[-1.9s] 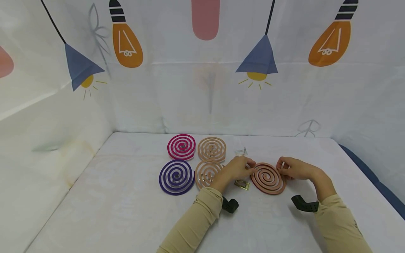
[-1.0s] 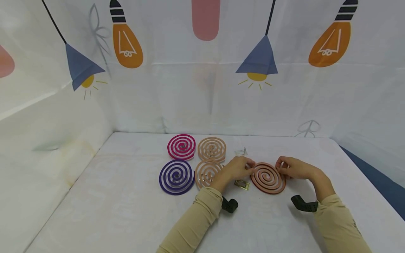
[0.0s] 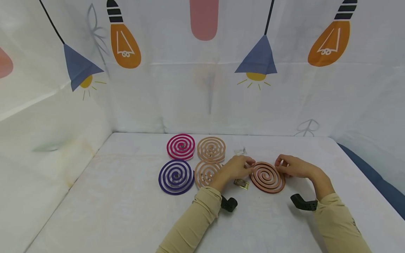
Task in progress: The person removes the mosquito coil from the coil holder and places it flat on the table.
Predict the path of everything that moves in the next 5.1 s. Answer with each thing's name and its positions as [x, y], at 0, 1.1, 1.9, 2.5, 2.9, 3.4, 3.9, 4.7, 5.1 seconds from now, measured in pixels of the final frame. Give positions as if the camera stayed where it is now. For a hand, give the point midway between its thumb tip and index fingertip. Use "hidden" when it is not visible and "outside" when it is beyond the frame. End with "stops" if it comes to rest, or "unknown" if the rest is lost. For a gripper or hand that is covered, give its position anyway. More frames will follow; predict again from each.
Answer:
left hand: [257, 168] [254, 164] [241, 160] [230, 157] [221, 157] [205, 159] [201, 163] [205, 163] [206, 164]
right hand: [279, 170] [271, 161] [257, 161] [250, 162] [247, 164] [242, 168] [236, 173] [230, 176] [229, 177]

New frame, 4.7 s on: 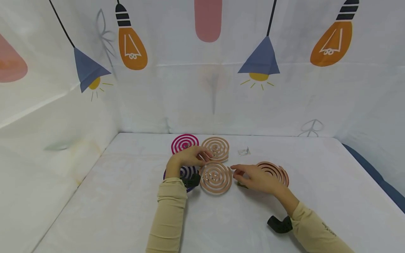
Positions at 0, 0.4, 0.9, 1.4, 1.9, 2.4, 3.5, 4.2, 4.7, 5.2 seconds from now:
tan spiral mosquito coil: [216, 179] [217, 179] [218, 178] [219, 177] [219, 175] [220, 175] [226, 173] [229, 173] [231, 172] [232, 171]
left hand: [209, 162] [210, 163] [211, 164] [211, 165] [211, 165] [213, 163] [217, 162] [220, 162] [222, 161] [223, 160]
right hand: [234, 175] [233, 176] [233, 174] [233, 173] [233, 171] [234, 170] [237, 165] [239, 164] [241, 163] [243, 163]

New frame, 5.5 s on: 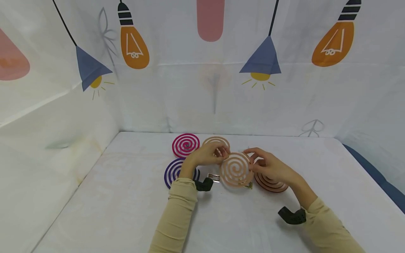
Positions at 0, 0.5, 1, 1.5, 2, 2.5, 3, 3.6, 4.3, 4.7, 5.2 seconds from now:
tan spiral mosquito coil: [237, 169] [241, 169] [246, 167] [255, 168] [261, 168] [266, 169] [269, 170] [270, 173] [272, 175] stops
left hand: [227, 158] [230, 157] [235, 157] [243, 157] [250, 157] [254, 159] [256, 161] [258, 165] [259, 167] [260, 169] [260, 170]
right hand: [249, 161] [252, 160] [258, 160] [267, 158] [272, 159] [275, 159] [276, 160] [277, 162] [279, 165] stops

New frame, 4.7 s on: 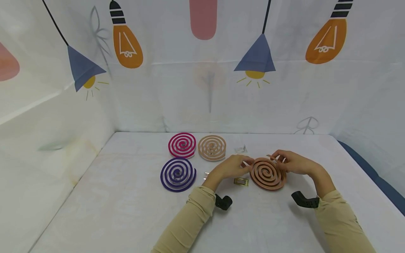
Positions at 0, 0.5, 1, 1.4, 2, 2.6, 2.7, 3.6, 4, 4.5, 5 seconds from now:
left hand: [255, 167] [256, 168] [256, 169] [255, 168] [249, 160] [239, 152] [235, 150] [213, 141] [207, 139] [202, 137] [202, 138]
right hand: [275, 164] [274, 165] [274, 165] [274, 163] [268, 158] [257, 155] [255, 155] [242, 154] [236, 151] [230, 147] [228, 147]

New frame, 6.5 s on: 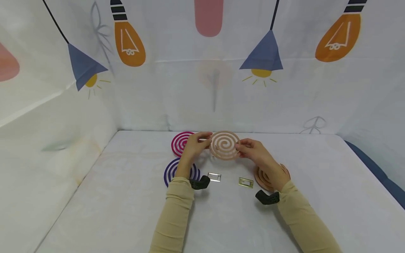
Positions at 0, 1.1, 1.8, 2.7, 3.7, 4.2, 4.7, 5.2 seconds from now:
tan spiral mosquito coil: [224, 145] [246, 159] [255, 160] [261, 164] [269, 169] [272, 171] stops
left hand: [213, 138] [236, 149] [243, 152] [248, 156] [254, 164] [257, 166] [256, 168] [256, 169]
right hand: [237, 146] [262, 163] [271, 164] [277, 165] [285, 169] stops

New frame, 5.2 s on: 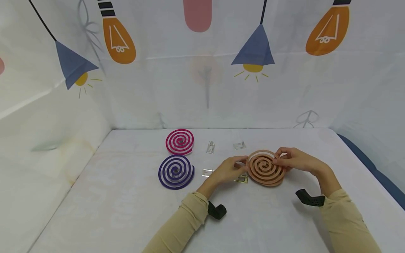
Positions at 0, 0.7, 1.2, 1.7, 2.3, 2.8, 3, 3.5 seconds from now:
right hand: [277, 163] [277, 164] [277, 162] [279, 164] [279, 164] [279, 161] [279, 158] [273, 154]

